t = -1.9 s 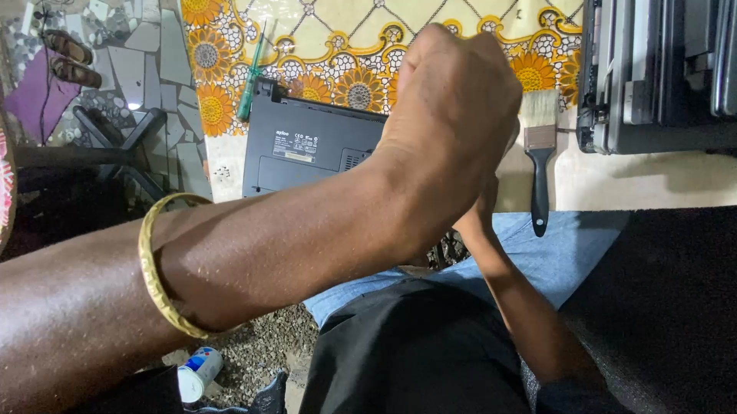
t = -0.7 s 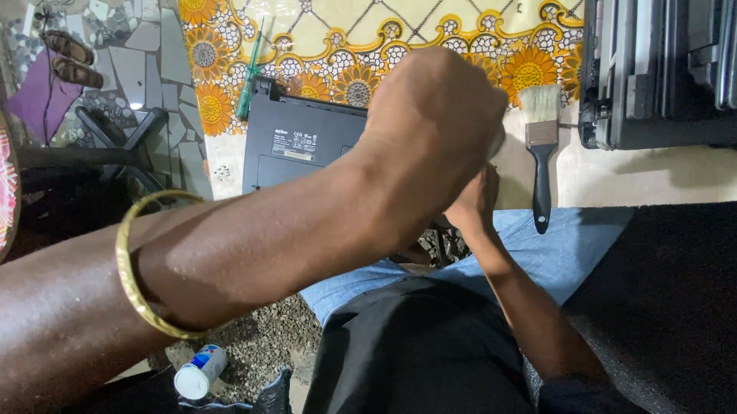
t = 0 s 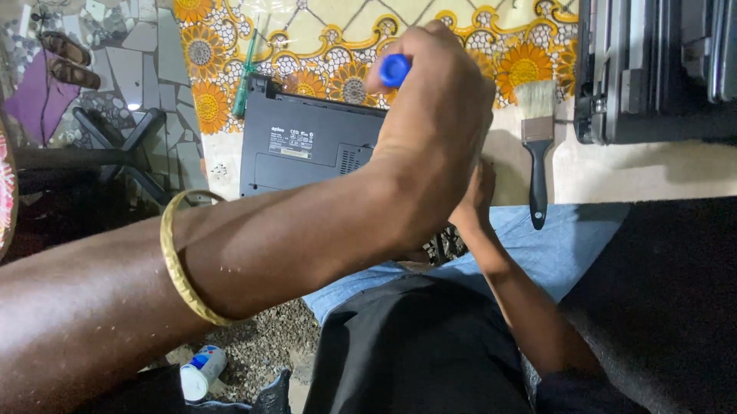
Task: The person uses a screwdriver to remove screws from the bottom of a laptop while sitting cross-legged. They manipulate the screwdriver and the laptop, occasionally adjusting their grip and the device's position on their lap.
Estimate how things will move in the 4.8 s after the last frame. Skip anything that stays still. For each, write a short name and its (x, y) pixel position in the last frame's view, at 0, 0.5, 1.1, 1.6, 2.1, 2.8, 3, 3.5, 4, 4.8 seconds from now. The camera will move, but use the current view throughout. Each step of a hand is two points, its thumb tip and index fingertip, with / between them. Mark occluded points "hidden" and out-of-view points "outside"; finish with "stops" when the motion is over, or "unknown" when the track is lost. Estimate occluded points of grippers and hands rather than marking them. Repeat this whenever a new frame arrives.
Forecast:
long screwdriver with black and blue handle: (395, 70) hidden hidden hidden (247, 135) (227, 229) (253, 246) (304, 219) (318, 233) (334, 241)
left hand: (429, 96)/(391, 98) (426, 136)/(435, 178) (408, 73)/(402, 117) (421, 109)/(413, 164) (249, 150)/(255, 151) (252, 240)/(255, 241) (261, 265)/(270, 258) (299, 259)/(309, 247) (303, 271)/(326, 265) (319, 277)/(332, 266)
right hand: (459, 165)/(455, 167) (448, 170)/(450, 168) (413, 162)/(437, 147) (440, 168)/(453, 160) (424, 145)/(444, 126) (349, 26)/(352, 14) (364, 26)/(361, 34) (328, 116)/(323, 103) (366, 128)/(364, 118) (372, 150)/(366, 139)

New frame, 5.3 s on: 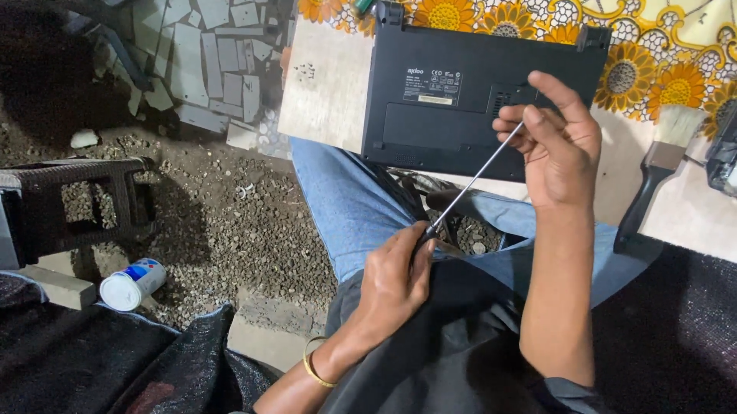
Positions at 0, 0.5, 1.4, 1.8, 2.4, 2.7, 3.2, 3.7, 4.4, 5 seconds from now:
long screwdriver with black and blue handle: (449, 208) (450, 209) (384, 206) (333, 205) (358, 196) (385, 219) (469, 226) (431, 215) (396, 204) (395, 199)
left hand: (431, 246)/(429, 228) (425, 248)/(414, 232) (336, 241)/(356, 239) (281, 215)/(300, 221) (337, 195)/(349, 207) (424, 204)/(416, 156) (523, 232)/(447, 200) (491, 175)/(509, 151) (382, 218)/(349, 226) (341, 199)/(337, 221)
right hand: (528, 114)/(533, 77) (533, 112)/(526, 100) (472, 145)/(463, 124) (486, 162)/(475, 160) (487, 161)/(475, 164) (466, 168)/(452, 149) (457, 225)/(441, 189) (470, 166)/(464, 168) (504, 148)/(528, 118) (543, 121)/(568, 96)

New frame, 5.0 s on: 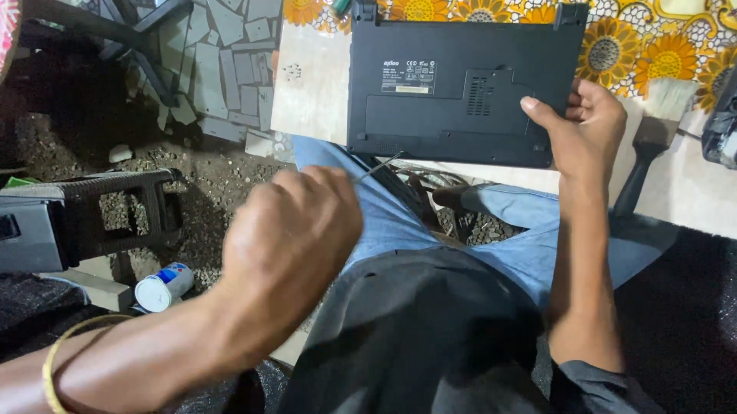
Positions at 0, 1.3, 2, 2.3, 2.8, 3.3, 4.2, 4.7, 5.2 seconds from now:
black laptop: (459, 92) (508, 60) (510, 55) (506, 62) (507, 62) (502, 70) (496, 80) (509, 63) (506, 51)
long screwdriver with black and blue handle: (359, 178) (363, 199) (359, 190) (363, 187) (361, 188) (376, 191) (357, 183) (344, 172) (354, 180)
left hand: (306, 179)/(305, 201) (353, 214)/(373, 204) (349, 200)/(368, 218) (359, 204)/(358, 224) (358, 213)/(345, 207) (370, 207)/(384, 210) (355, 204)/(342, 209) (334, 185)/(336, 182) (345, 205)/(335, 207)
right hand: (524, 102)/(549, 76) (573, 100)/(604, 60) (567, 104)/(604, 57) (557, 116)/(593, 67) (557, 121)/(591, 77) (553, 127)/(585, 85) (547, 139)/(554, 148) (555, 129)/(579, 88) (565, 99)/(592, 58)

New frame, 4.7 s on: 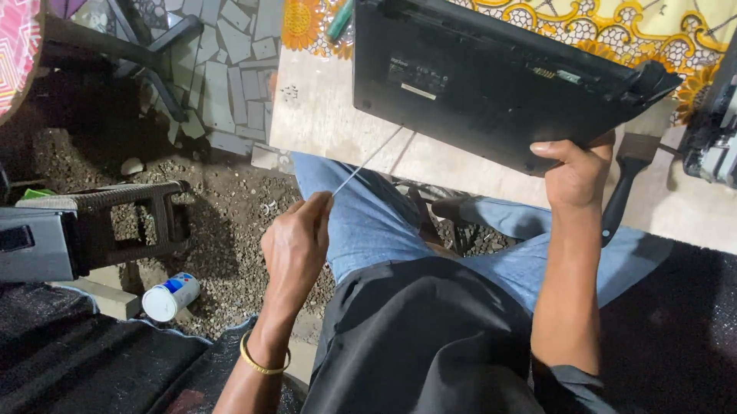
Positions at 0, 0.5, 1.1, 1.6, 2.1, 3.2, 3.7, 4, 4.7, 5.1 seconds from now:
black laptop: (493, 86) (490, 75) (466, 100) (458, 107) stops
long screwdriver with black and blue handle: (340, 189) (349, 196) (393, 189) (457, 211) (441, 201) (396, 200) (382, 194) (383, 193) (418, 178) (439, 198)
left hand: (330, 201)/(332, 198) (340, 220)/(331, 222) (377, 216)/(369, 219) (434, 233)/(427, 232) (418, 220)/(410, 224) (383, 231)/(374, 233) (374, 226)/(366, 229) (373, 225)/(362, 230) (393, 222)/(397, 188) (412, 230)/(412, 221)
right hand: (541, 147)/(562, 108) (549, 118)/(574, 79) (525, 120)/(552, 84) (559, 151)/(531, 157) (601, 93)/(602, 92) (637, 70)/(628, 80) (628, 73)/(622, 81) (666, 31)/(666, 22) (590, 74)/(603, 68) (558, 125)/(544, 134)

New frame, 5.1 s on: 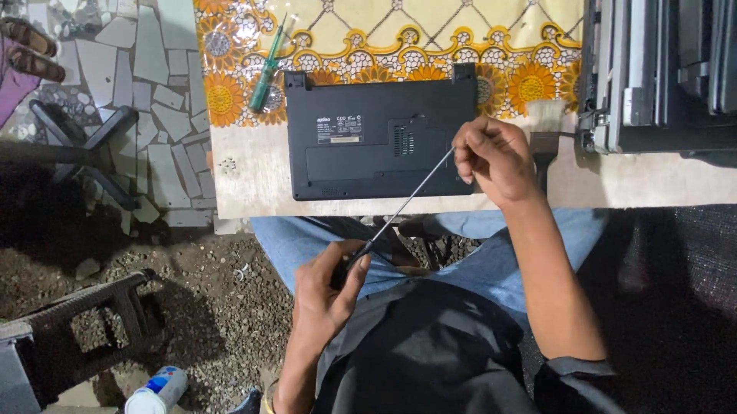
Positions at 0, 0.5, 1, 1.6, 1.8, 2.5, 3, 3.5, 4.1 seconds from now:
long screwdriver with black and blue handle: (386, 225) (390, 229) (387, 233) (382, 231) (378, 230) (315, 183) (369, 119) (373, 118) (383, 114)
left hand: (368, 262)/(368, 253) (368, 266)/(368, 255) (366, 268)/(366, 255) (362, 268)/(360, 252) (365, 265)/(359, 248) (298, 212)/(287, 198) (358, 113)/(343, 120) (368, 112)/(351, 119) (384, 111)/(369, 117)
right hand: (469, 136)/(462, 145) (468, 138)/(469, 156) (467, 140)/(467, 155) (443, 152)/(448, 160) (445, 134)/(445, 153) (447, 119)/(445, 134) (419, 136)/(428, 139) (420, 136)/(428, 139) (428, 125)/(435, 125)

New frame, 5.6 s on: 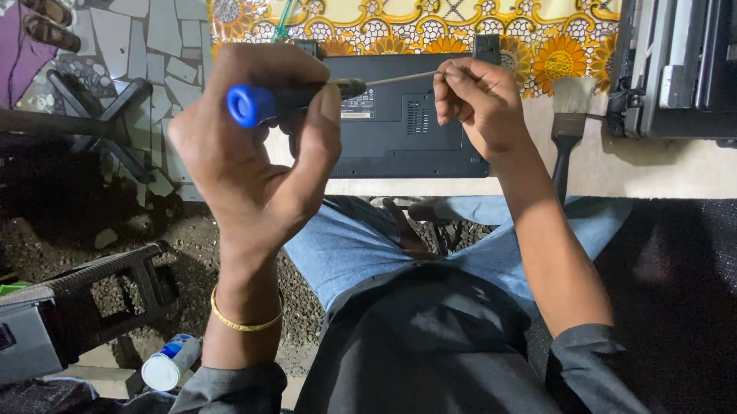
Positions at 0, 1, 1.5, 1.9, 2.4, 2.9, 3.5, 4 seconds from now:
long screwdriver with black and blue handle: (355, 86) (353, 89) (381, 115) (368, 114) stops
left hand: (329, 90)/(319, 88) (325, 83)/(315, 86) (371, 127)/(364, 119) (351, 127)/(344, 119) (356, 127)/(349, 115) (354, 125)/(347, 114) (350, 116)/(344, 109) (354, 118)/(348, 113)
right hand: (449, 77)/(438, 77) (453, 79)/(445, 87) (447, 72)/(433, 79) (461, 68)/(446, 75) stops

